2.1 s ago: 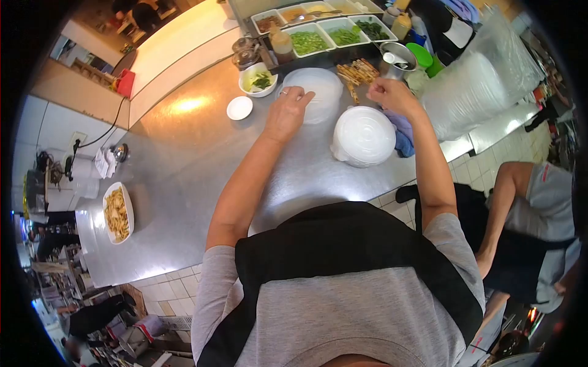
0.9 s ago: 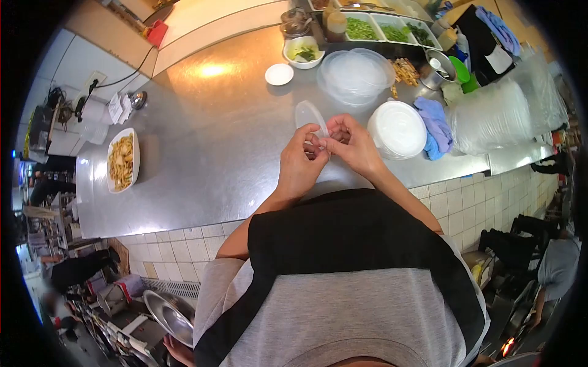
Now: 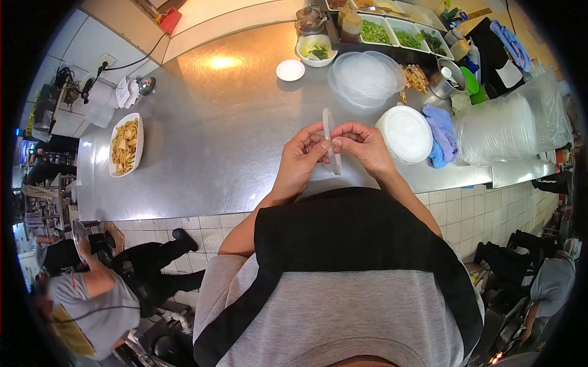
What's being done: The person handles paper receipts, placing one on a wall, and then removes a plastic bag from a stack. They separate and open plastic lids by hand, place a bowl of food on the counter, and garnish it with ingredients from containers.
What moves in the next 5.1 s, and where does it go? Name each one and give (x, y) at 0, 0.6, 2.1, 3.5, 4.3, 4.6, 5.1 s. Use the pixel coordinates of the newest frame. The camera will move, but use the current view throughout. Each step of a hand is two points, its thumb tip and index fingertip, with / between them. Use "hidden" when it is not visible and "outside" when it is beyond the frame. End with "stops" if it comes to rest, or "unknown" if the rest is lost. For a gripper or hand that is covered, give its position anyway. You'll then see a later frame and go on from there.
right hand: (335, 142)/(332, 135) (332, 145)/(331, 140) (335, 143)/(334, 140) (330, 155)/(334, 149) (330, 158)/(333, 152) stops

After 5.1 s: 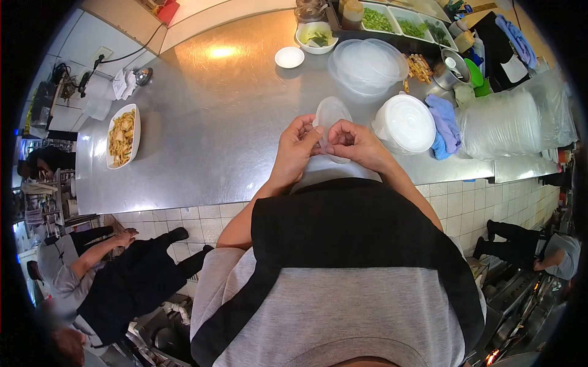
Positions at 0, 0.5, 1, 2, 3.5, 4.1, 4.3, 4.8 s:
clear round plastic lid: (334, 128) (333, 127) (334, 130) (338, 120) (319, 110) (386, 62) (387, 55) (365, 65)
left hand: (320, 127)/(320, 119) (321, 127)/(320, 118) (322, 132)/(324, 125) (323, 131)/(325, 123) (316, 118)/(315, 119) (372, 70)/(378, 64) (378, 72)/(380, 64) (353, 51)/(334, 60)
right hand: (329, 150)/(333, 143) (330, 149)/(332, 142) (328, 148)/(332, 141) (329, 137)/(333, 131) (336, 119)/(338, 118) (408, 69)/(406, 74) (416, 57)/(412, 65) (371, 57)/(388, 49)

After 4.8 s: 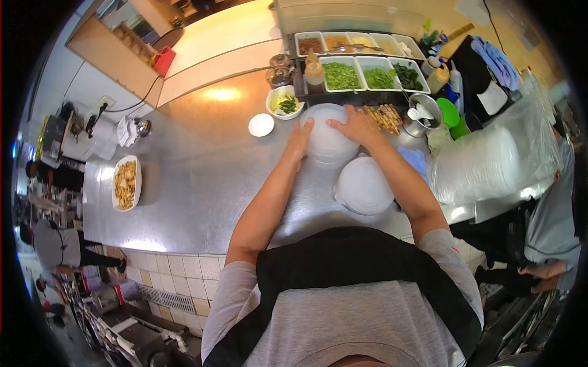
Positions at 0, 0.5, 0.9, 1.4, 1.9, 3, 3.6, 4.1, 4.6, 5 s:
stack of clear plastic lids: (329, 135) (315, 151) (277, 198) (282, 206) hidden (519, 165) (522, 155) (522, 155) hidden hidden
clear plastic bag of lids: (487, 154) (487, 154) (487, 154) (487, 154) (487, 154) (488, 155) (492, 151) (495, 142) (492, 148) (478, 147)
left hand: (312, 120)/(301, 125) (306, 146)/(296, 132) (274, 221)/(252, 186) (282, 224)/(258, 186) (531, 145)/(528, 116) (547, 136)/(548, 126) (536, 110)/(539, 103) (528, 86)/(532, 81) (550, 120)/(550, 111) (533, 98)/(538, 91)
right hand: (330, 123)/(351, 108) (322, 132)/(331, 123) (302, 210)/(282, 169) (300, 225)/(305, 184) unknown

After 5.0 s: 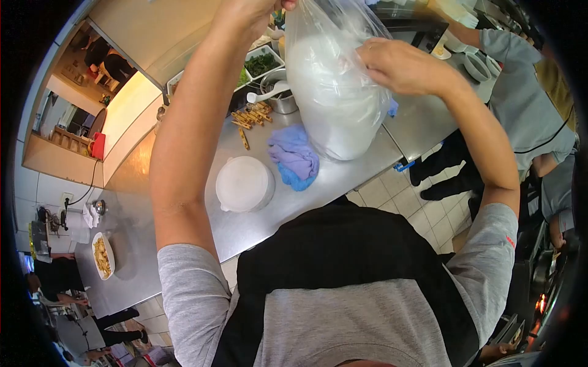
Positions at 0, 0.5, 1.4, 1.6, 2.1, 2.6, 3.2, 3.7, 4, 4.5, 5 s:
clear plastic bag of lids: (338, 83) (341, 82) (322, 93) stops
white square bowl of noodles: (103, 256) (103, 256) (103, 256) (103, 256) (103, 256) (117, 252) (137, 232) (146, 238) (141, 243) (159, 241) (159, 241)
blue cloth: (295, 180) (295, 180) (295, 180) (295, 180) (295, 180) (266, 154) (173, 253) (178, 220) (172, 224) (163, 199) (154, 197)
left hand: outside outside (131, 171)/(135, 164) (125, 230)/(125, 229) (109, 267)/(114, 264) (129, 271)/(134, 269) (157, 252)/(158, 245) (148, 267)/(155, 261) (144, 265)/(142, 258) (137, 240)/(141, 231) (142, 253)/(146, 248)
right hand: (370, 72)/(364, 65) (398, 13)/(394, 3) (299, 205)/(295, 197) (235, 233)/(232, 231) (275, 184)/(279, 180) (265, 144)/(273, 138) (161, 233)/(162, 235) (162, 205)/(163, 207) (161, 207)/(162, 210) (162, 199)/(162, 199) (153, 199)/(153, 199)

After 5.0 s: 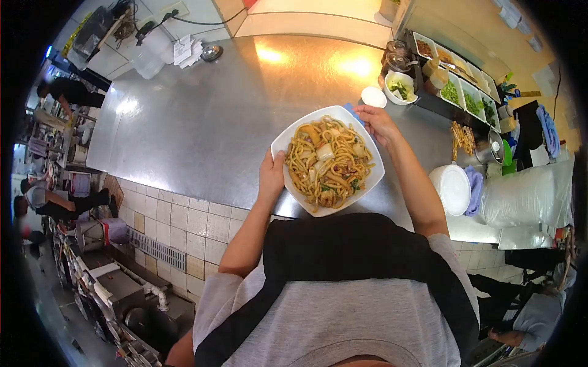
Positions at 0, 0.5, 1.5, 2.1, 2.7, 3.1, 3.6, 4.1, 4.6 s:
white square bowl of noodles: (327, 161) (326, 167) (332, 167) (333, 165) (335, 163) (337, 163) (337, 163) (341, 162) (342, 162)
blue cloth: (353, 112) (310, 114) (354, 117) (375, 134) (370, 125) (383, 146) (371, 128) (387, 145) (387, 144)
left hand: (281, 152)/(283, 148) (300, 126)/(305, 124) (292, 135)/(296, 125) (287, 144)/(286, 131) (308, 125)/(311, 119) (300, 136)/(301, 126) (316, 126)/(321, 127) (307, 136)/(311, 128) (307, 137)/(306, 125)
right hand: (357, 114)/(352, 112) (309, 120)/(308, 113) (362, 124)/(365, 119) (374, 143)/(381, 138) (372, 136)/(380, 130) (383, 160)/(391, 157) (374, 140)/(382, 135) (389, 159)/(397, 155) (387, 155)/(395, 154)

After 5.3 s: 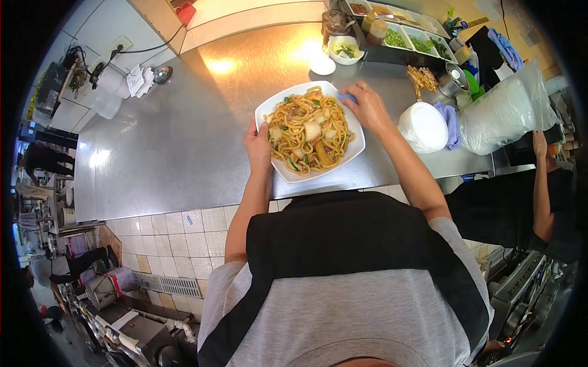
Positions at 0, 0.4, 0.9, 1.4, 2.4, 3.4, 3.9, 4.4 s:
white square bowl of noodles: (309, 131) (310, 134) (311, 132) (309, 131) (339, 112) stops
blue cloth: (347, 98) (330, 89) (349, 104) (369, 154) (393, 126) stops
pinch of chopped green onions: hidden hidden hidden hidden (385, 40) (336, 96) (348, 102) (348, 102)
left hand: (265, 123)/(260, 113) (266, 120)/(263, 110) (267, 120)/(263, 109) (266, 121)/(263, 111) (226, 130)/(232, 129) (213, 121)/(218, 122) stops
right hand: (345, 99)/(345, 95) (339, 101)/(334, 99) (350, 103)/(343, 102) (373, 147)/(364, 147) (387, 39)/(386, 30) (346, 82)/(336, 82) (359, 71)/(355, 65) outside

